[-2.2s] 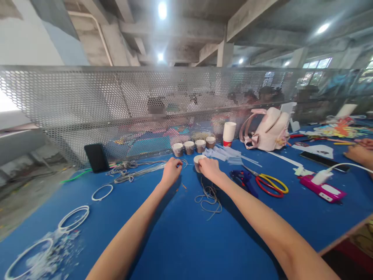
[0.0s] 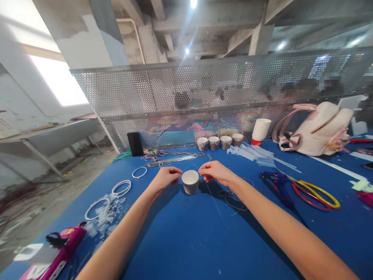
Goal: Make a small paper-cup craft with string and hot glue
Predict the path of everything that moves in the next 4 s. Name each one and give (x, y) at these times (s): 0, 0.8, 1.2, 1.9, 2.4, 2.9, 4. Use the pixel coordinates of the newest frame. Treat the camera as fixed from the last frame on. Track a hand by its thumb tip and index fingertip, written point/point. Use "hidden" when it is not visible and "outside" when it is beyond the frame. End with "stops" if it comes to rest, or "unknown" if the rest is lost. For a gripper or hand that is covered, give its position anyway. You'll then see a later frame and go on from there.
thin white string: (211, 194) (210, 199) (211, 199) (209, 197) (210, 191) (189, 177) (203, 190)
right hand: (198, 174)/(199, 174) (196, 174)/(196, 173) (196, 174)/(195, 172) (195, 174)/(196, 173) (196, 172)/(195, 174) (200, 179)/(199, 178) (194, 177)/(192, 177)

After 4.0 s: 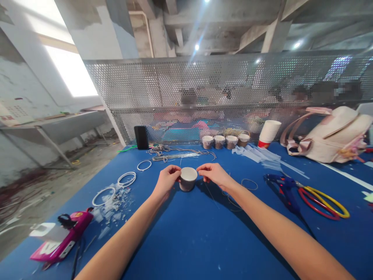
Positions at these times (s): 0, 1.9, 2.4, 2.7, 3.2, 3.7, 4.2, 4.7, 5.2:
paper cup with twine handle: (244, 141) hidden (203, 200) (205, 193) (206, 191) (206, 192) (203, 190) (202, 192) (201, 193)
thin white string: (206, 187) hidden hidden (179, 169) hidden hidden hidden hidden hidden
left hand: (183, 172)/(182, 172) (170, 156)/(166, 158) (180, 168)/(175, 168) (185, 181)/(181, 182) (196, 187)/(195, 190) (196, 191)/(196, 193) (197, 194)/(191, 189) (196, 192)/(194, 187) (194, 187)/(192, 187)

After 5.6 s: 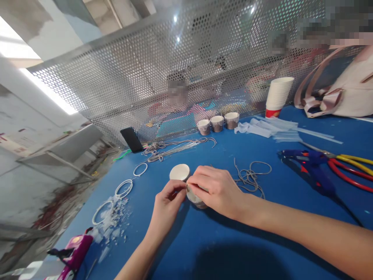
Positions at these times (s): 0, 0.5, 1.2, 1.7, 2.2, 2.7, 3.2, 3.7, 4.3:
paper cup with twine handle: (196, 197) (197, 195) (189, 195) (185, 194) (179, 194) (180, 192) (183, 192) (185, 193) (187, 194)
left hand: (188, 189)/(189, 189) (188, 190)/(190, 195) (178, 190)/(180, 194) (172, 193)/(174, 197) (163, 197)/(165, 201) (165, 192)/(167, 197) (168, 191)/(170, 196) (171, 190)/(172, 192) (180, 189)/(180, 189)
right hand: (190, 183)/(191, 190) (194, 179)/(187, 185) (199, 177)/(193, 180) (199, 177)/(193, 182) (193, 180)/(192, 180) (193, 183)/(195, 179) (196, 181)/(200, 180) (202, 176)/(203, 177) (215, 152)/(219, 149)

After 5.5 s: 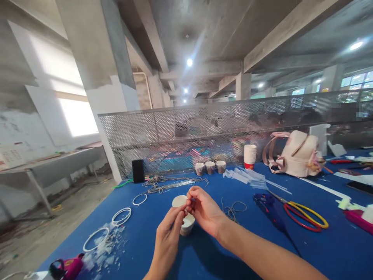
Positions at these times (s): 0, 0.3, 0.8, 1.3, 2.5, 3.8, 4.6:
paper cup with twine handle: (187, 224) (186, 227) (188, 223) (187, 223) (185, 225) (187, 232) (185, 223)
thin white string: hidden hidden (160, 223) (151, 218) (196, 201) hidden hidden
left hand: (184, 213)/(189, 207) (184, 211)/(186, 213) (182, 210)/(184, 211) (176, 211)/(179, 212) (179, 210)/(183, 212) (201, 225)/(198, 242) (193, 222)/(195, 230)
right hand: (189, 194)/(193, 193) (188, 201)/(191, 200) (193, 206)/(194, 208) (191, 208)/(191, 209) (185, 220)/(188, 221) (185, 224)/(181, 225) (180, 207)/(185, 207)

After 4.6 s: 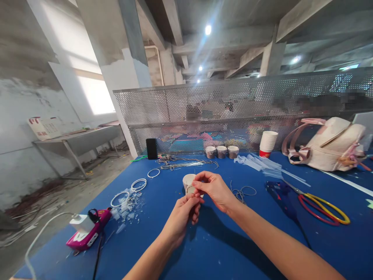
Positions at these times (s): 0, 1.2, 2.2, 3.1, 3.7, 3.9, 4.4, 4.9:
paper cup with twine handle: (194, 197) (198, 197) (203, 201) (194, 194) (216, 209) (226, 224) (224, 222) (221, 225)
thin white string: hidden (187, 199) hidden (186, 173) (195, 177) (199, 179) (202, 189) (200, 181)
left hand: (201, 197)/(202, 203) (174, 204)/(175, 202) (209, 215)/(210, 210) (180, 171)/(179, 171) (198, 191)/(200, 194) (210, 201)/(211, 204) (216, 209)/(212, 210) (212, 210)/(212, 207)
right hand: (190, 182)/(194, 183) (215, 155)/(219, 158) (203, 161)/(209, 164) (198, 182)/(195, 187) (218, 199)/(212, 203) (225, 206)/(218, 212) (218, 205)/(214, 210) (218, 206)/(213, 207)

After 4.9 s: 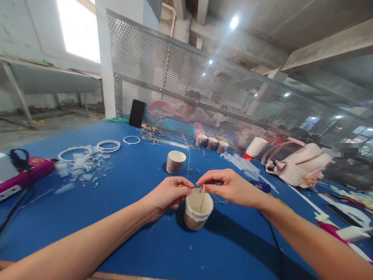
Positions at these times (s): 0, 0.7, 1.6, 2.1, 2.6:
paper cup with twine handle: (198, 209) (200, 201) (199, 195) (198, 189) (197, 187)
thin white string: (189, 159) (186, 157) (183, 163) (182, 160) (179, 153)
left hand: (195, 192)/(193, 189) (193, 184)/(193, 183) (193, 180)/(190, 179) (191, 181)/(187, 177) (188, 179)/(185, 175)
right hand: (204, 188)/(196, 189) (210, 179)/(208, 180) (205, 174)/(206, 177) (200, 180)/(200, 182) (208, 172)/(209, 173)

